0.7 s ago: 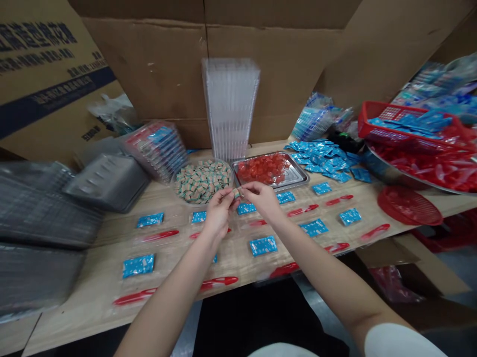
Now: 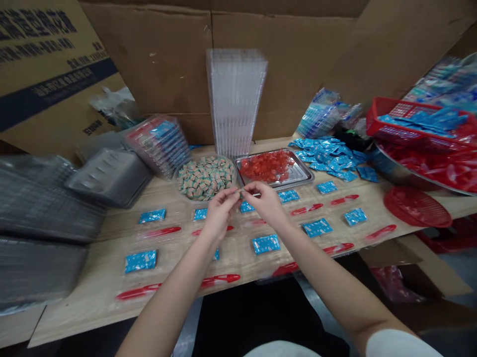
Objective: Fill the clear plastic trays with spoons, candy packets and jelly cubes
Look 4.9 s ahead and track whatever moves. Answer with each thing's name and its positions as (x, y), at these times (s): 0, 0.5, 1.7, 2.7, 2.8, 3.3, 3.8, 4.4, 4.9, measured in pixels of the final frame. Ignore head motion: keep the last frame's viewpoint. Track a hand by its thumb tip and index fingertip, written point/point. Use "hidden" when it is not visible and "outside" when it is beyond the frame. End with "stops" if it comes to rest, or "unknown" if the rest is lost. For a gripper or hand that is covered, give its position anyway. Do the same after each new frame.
small stack of green-and-white candy packets: (241, 192) (296, 206) (270, 200) stops
small stack of green-and-white candy packets: hidden hidden hidden hidden hidden (206, 171) (202, 176) (174, 179) (180, 181)
left hand: (239, 195)/(237, 190) (255, 217)/(260, 211) (254, 217)/(264, 213) (194, 186)/(196, 182) (193, 187)/(195, 182) (206, 172)/(205, 169) (204, 175)/(201, 174) (175, 176)/(170, 178) (181, 178)/(176, 180)
right hand: (242, 193)/(243, 190) (292, 206)/(292, 204) (270, 194)/(270, 195) (208, 182)/(204, 172) (208, 181)/(204, 174) (205, 170)/(207, 171) (204, 173)/(203, 175) (203, 176)/(201, 174) (203, 175)/(199, 175)

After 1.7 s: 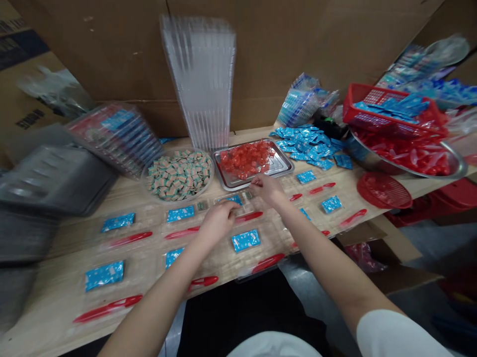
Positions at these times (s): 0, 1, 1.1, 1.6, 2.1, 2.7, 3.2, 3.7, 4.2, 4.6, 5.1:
small stack of green-and-white candy packets: hidden hidden hidden (176, 167) (172, 173) (138, 179) (146, 180) (165, 176) (173, 177) (174, 180) (132, 212)
left hand: (232, 214)/(243, 209) (164, 185)/(167, 180) (164, 185)/(166, 180) (176, 168)/(175, 165) (173, 172)/(170, 171) (138, 176)/(133, 178) (146, 178)/(141, 180) (165, 178)/(160, 175) (170, 178)/(165, 176) (175, 182)/(172, 179) (97, 242)/(101, 231)
right hand: (250, 187)/(250, 188) (183, 179)/(178, 168) (182, 178)/(177, 170) (173, 167)/(177, 168) (174, 170)/(174, 171) (176, 173)/(174, 171) (175, 171)/(172, 172) (167, 175)/(166, 175) (176, 176)/(176, 174) (173, 183)/(177, 178) (136, 215)/(137, 212)

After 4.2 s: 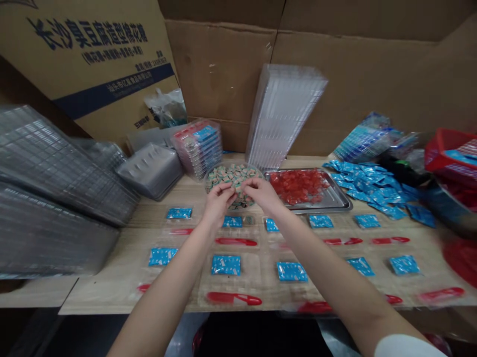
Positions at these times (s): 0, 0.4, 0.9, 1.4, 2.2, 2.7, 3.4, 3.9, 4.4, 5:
small stack of green-and-white candy packets: (238, 188) (240, 191) (195, 208) (197, 210) (198, 217) (198, 215) (200, 215) (200, 218) (201, 212) (200, 217)
left hand: (237, 188)/(231, 185) (242, 193)/(238, 190) (168, 226)/(173, 218) (168, 228)/(178, 219) (194, 212)/(199, 212) (193, 211)/(198, 211) (198, 212)/(203, 209) stops
right hand: (241, 187)/(241, 186) (240, 193)/(241, 190) (198, 212)/(198, 209) (201, 209)/(203, 206) (203, 211)/(203, 211) (202, 211)/(202, 210) (208, 214)/(206, 214) (204, 213)/(203, 214) (218, 207)/(215, 207) (207, 218)/(204, 216)

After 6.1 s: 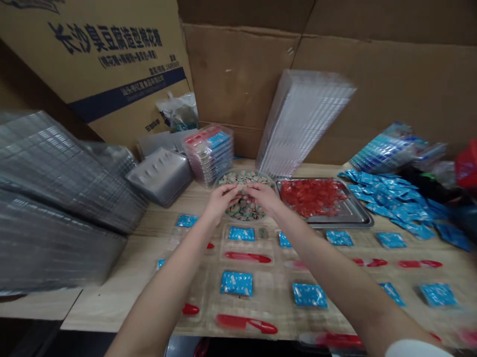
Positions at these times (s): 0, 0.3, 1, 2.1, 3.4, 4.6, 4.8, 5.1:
small stack of green-and-white candy packets: (241, 187) (242, 191) (242, 202) (239, 201) (235, 226) (197, 271) stops
left hand: (240, 188)/(239, 186) (239, 189)/(237, 190) (242, 200)/(243, 201) (241, 202)/(239, 200) (234, 233)/(234, 226) (175, 287)/(189, 274) (175, 289)/(190, 277) (190, 255)/(200, 248)
right hand: (243, 189)/(240, 192) (244, 189)/(244, 193) (247, 201)/(243, 203) (238, 197)/(241, 198) (233, 229)/(240, 227) (207, 271)/(203, 262) (245, 231)/(241, 228) (239, 206)/(230, 199)

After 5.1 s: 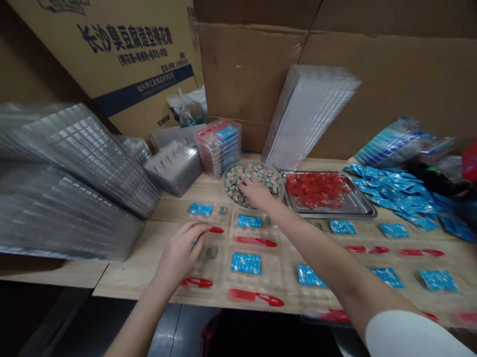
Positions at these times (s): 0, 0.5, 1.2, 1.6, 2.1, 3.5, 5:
small stack of green-and-white candy packets: hidden (257, 184) (257, 187) (256, 188) (239, 186) (242, 182) (258, 191)
left hand: (204, 234)/(213, 229) (255, 186)/(254, 182) (260, 184)/(258, 185) (257, 184)/(255, 185) (245, 186)/(241, 184) (246, 182)/(240, 180) (257, 191)/(255, 188)
right hand: (247, 195)/(239, 189) (258, 183)/(256, 184) (257, 185)/(259, 181) (262, 184)/(262, 187) (261, 183)/(255, 180) (263, 174)/(257, 173) (262, 191)/(262, 189)

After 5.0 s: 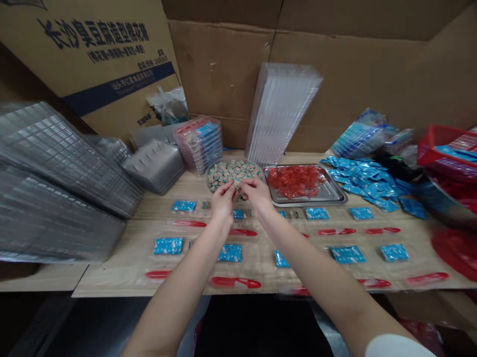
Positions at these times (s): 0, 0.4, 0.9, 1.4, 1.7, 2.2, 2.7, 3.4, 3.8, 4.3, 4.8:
small stack of green-and-white candy packets: (237, 184) (246, 189) (258, 222) (247, 251) stops
left hand: (236, 184)/(234, 182) (244, 190)/(240, 186) (259, 227)/(256, 217) (234, 259)/(237, 250) (235, 255)/(238, 245) (241, 250)/(244, 251) (230, 190)/(231, 187) (237, 179)/(234, 178) (241, 178)/(238, 179) (237, 176)/(237, 176) (237, 178)/(236, 177)
right hand: (240, 184)/(240, 182) (252, 188)/(251, 186) (262, 227)/(264, 219) (250, 251)/(250, 243) (258, 251)/(256, 242) (261, 208)/(256, 206) (243, 179)/(244, 180) (245, 177)/(242, 180) (243, 181)/(242, 185) stops

